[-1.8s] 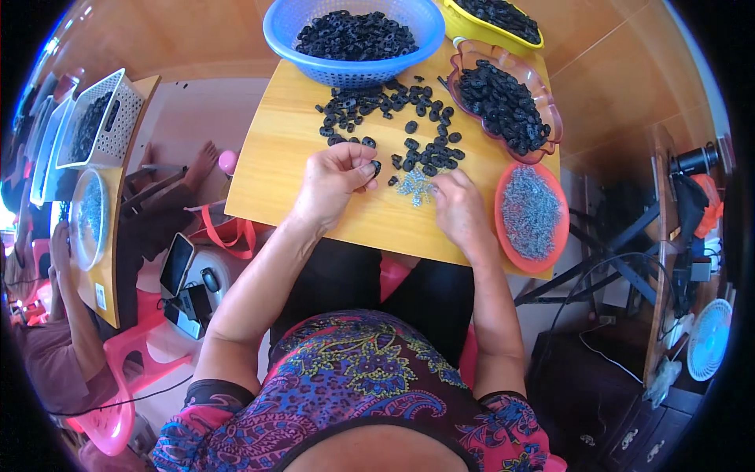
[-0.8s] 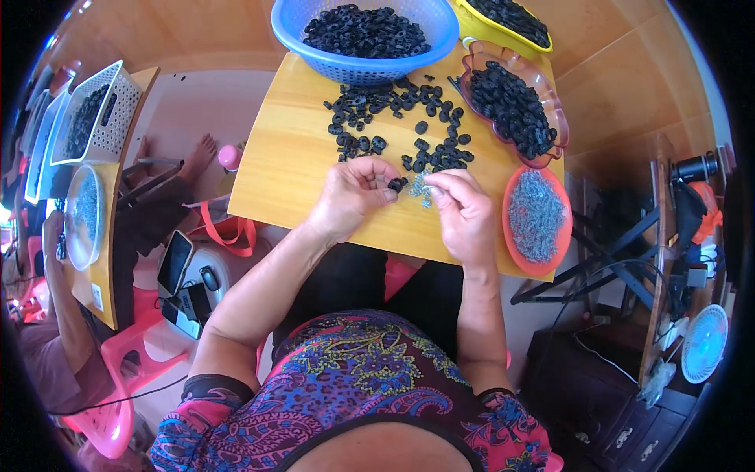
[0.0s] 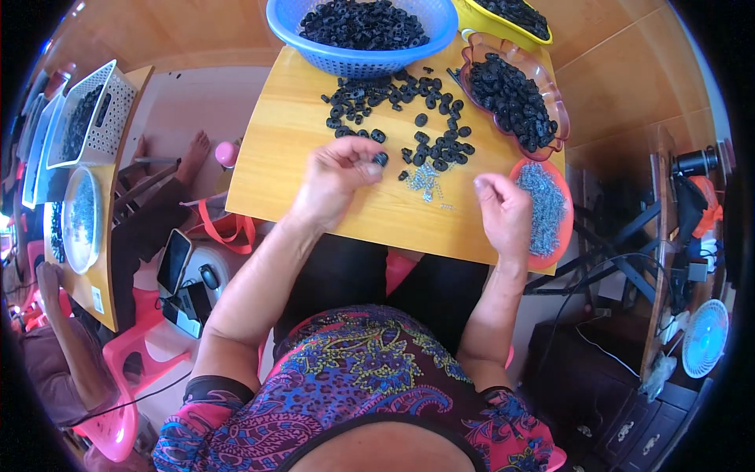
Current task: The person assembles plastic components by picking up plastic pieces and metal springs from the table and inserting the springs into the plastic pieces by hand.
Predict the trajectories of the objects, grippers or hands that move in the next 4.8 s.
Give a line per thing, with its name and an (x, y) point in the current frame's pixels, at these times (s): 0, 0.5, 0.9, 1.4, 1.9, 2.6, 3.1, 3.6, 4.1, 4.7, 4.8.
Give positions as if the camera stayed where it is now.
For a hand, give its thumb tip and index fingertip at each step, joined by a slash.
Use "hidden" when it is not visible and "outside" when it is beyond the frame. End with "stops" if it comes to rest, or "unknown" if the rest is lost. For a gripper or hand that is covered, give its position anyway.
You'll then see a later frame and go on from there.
black oval plastic shell: (381, 158) (371, 149) (381, 160) (399, 183) (401, 183) (400, 188) (403, 192) hidden hidden hidden hidden
small black plastic plunger: (402, 176) (407, 169) (411, 164) (407, 184) (408, 185) (408, 189) hidden hidden hidden hidden hidden
small metal spring: hidden hidden hidden hidden hidden hidden hidden hidden hidden (432, 193) (413, 191)
left hand: (380, 169)/(382, 149) (368, 157)/(370, 141) (377, 163)/(379, 150) (395, 185)/(397, 173) (397, 184)/(399, 174) (395, 189)/(399, 181) (400, 190)/(403, 187) (352, 146)/(355, 126) (377, 140)/(373, 129) (389, 177)/(389, 168) (389, 180)/(388, 171)
right hand: (476, 183)/(479, 180) (414, 181)/(406, 171) (415, 168)/(418, 157) (414, 186)/(412, 185) (416, 188)/(414, 187) (414, 190)/(412, 183) (406, 195)/(410, 193) (528, 126)/(536, 116) (441, 200)/(444, 192) (436, 196)/(440, 192) (422, 197)/(426, 195)

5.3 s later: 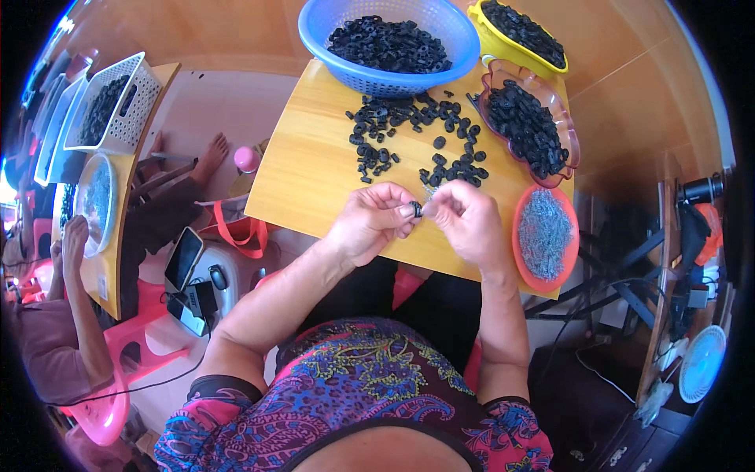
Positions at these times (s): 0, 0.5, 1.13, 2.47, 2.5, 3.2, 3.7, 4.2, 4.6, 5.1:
black oval plastic shell: (415, 209) (406, 194) (413, 204) (517, 158) (528, 148) hidden hidden hidden hidden hidden
small black plastic plunger: (395, 158) (407, 177) (422, 203) hidden hidden hidden hidden hidden hidden hidden
small metal spring: hidden hidden hidden hidden hidden hidden (469, 198) (466, 200) (466, 198) (439, 211)
left hand: (407, 210)/(412, 201) (397, 192)/(405, 185) (407, 201)/(411, 195) (410, 206)/(410, 188) (403, 198)/(401, 182) (377, 184)/(383, 167) (373, 183)/(376, 164) (379, 159)/(386, 146) (382, 146)/(388, 136) (420, 217)/(419, 201)
right hand: (429, 205)/(437, 207) (405, 153)/(402, 147) (426, 208)/(424, 201) (523, 168)/(519, 163) (537, 156)/(533, 151) (468, 207)/(470, 198) (475, 199)/(477, 200) (470, 205)/(474, 205) (468, 202)/(472, 198) (448, 215)/(449, 211)

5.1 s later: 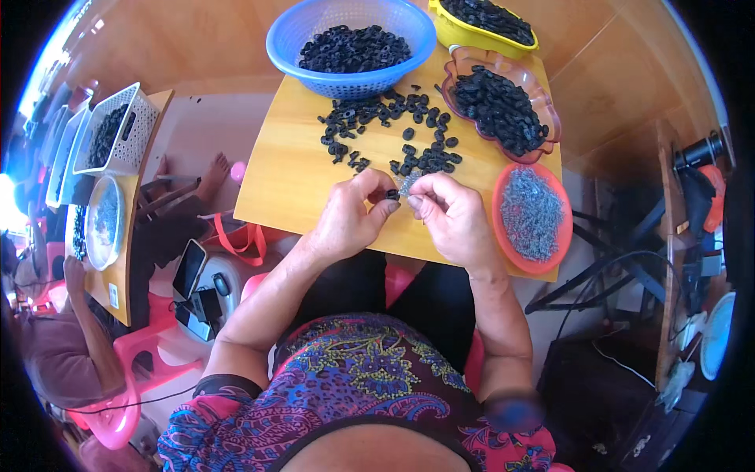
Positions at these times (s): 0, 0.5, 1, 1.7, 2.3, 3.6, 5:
black oval plastic shell: (393, 195) (384, 207) (340, 167) (367, 187) (366, 192) hidden hidden
left hand: (392, 206)/(389, 190) (388, 215)/(383, 206) (347, 173)/(344, 169) (368, 193)/(373, 180) (370, 194)/(377, 186) (344, 171)/(351, 158) (330, 152)/(335, 145)
right hand: (414, 199)/(415, 195) (401, 199)/(406, 198) (379, 160)/(376, 156) (382, 188)/(379, 184) (379, 190)/(378, 190) (477, 173)/(479, 164) (439, 197)/(433, 186)

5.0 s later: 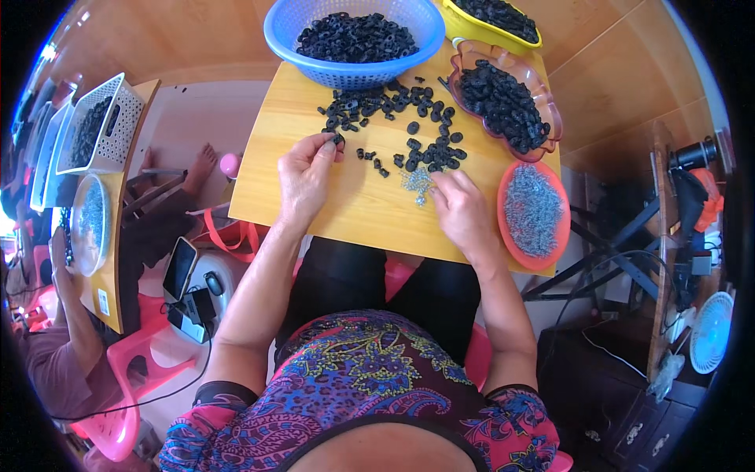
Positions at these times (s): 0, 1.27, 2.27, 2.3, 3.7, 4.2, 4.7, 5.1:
black oval plastic shell: (337, 140) (375, 183) (328, 147) (327, 146) (374, 183) (376, 186) (386, 203) (397, 201)
left hand: (331, 145)/(336, 138) (375, 190)/(373, 156) (319, 149)/(324, 139) (318, 148)/(324, 138) (368, 182)/(373, 173) (372, 185)/(375, 182) (380, 201)/(384, 199) (392, 203)/(398, 197)
right hand: (442, 193)/(437, 181) (399, 190)/(397, 185) (403, 168)/(400, 161) (403, 163)/(399, 157) (386, 182)/(385, 178) (384, 188)/(384, 178) (392, 206)/(394, 199) (407, 206)/(408, 200)

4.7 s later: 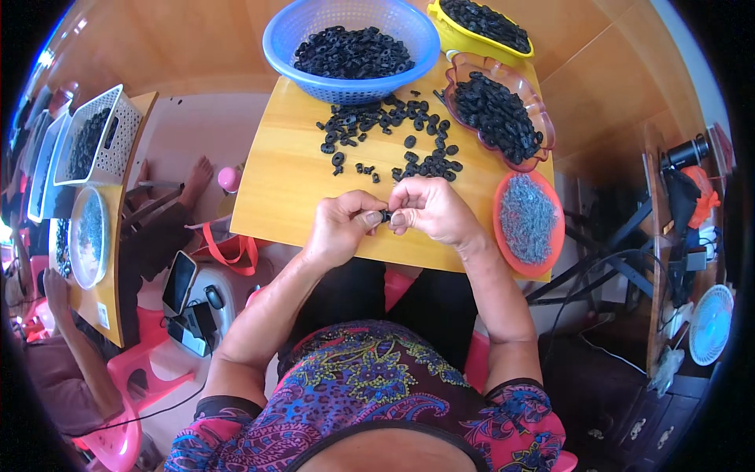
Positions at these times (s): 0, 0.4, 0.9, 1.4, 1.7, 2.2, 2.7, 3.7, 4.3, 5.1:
black oval plastic shell: (339, 158) (339, 158) (342, 158) (346, 157) (348, 157) (373, 188) (380, 201) (334, 169) (354, 180) (362, 187)
small black plastic plunger: hidden hidden hidden hidden hidden hidden hidden (378, 175) (370, 189) (370, 188)
left hand: (379, 214)/(383, 212) (391, 216)/(397, 210) (330, 166)/(331, 150) (342, 169)/(347, 160) (347, 161)/(346, 150) (372, 192)/(378, 175) (374, 197)/(374, 189) (323, 166)/(331, 162) (344, 176)/(349, 174) (361, 183)/(364, 179)
right hand: (391, 219)/(393, 213) (406, 219)/(407, 213) (490, 150)/(492, 139) (455, 190)/(452, 179) (446, 189)/(445, 179) (401, 200)/(396, 194) (393, 208)/(393, 198) (387, 178)/(390, 171) (373, 195)/(371, 186) (372, 193)/(376, 194)

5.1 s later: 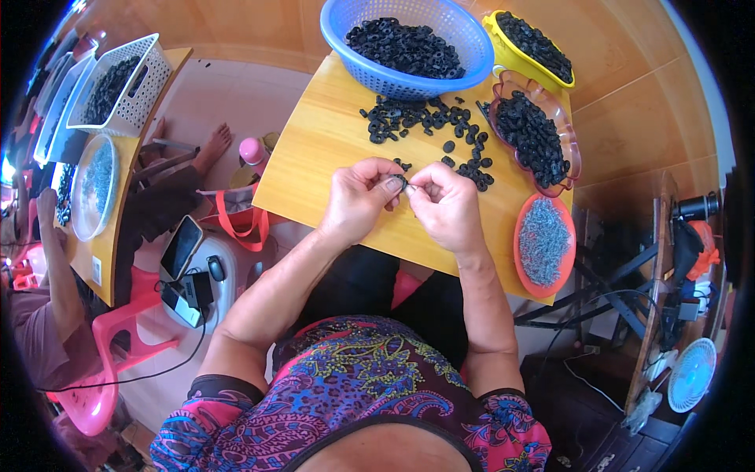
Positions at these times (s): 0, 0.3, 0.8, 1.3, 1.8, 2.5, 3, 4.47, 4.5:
black oval plastic shell: hidden hidden hidden hidden (367, 138) (410, 180) (418, 198) (445, 230) (445, 230)
small metal spring: hidden hidden hidden hidden hidden (443, 186) (428, 195) hidden hidden
left hand: (398, 179)/(401, 175) (403, 187)/(405, 183) (416, 205)/(418, 185) (369, 157)/(376, 129) (366, 141)/(368, 132) (411, 185)/(413, 169) (415, 206)/(416, 197) (439, 237)/(444, 224) (439, 239)/(444, 226)
right hand: (409, 191)/(413, 192) (416, 200)/(419, 188) (472, 196)/(469, 189) (516, 204)/(521, 194) (458, 200)/(448, 189) (454, 192)/(450, 188) (436, 197)/(434, 197) (640, 432)/(616, 444) (641, 442)/(613, 461)

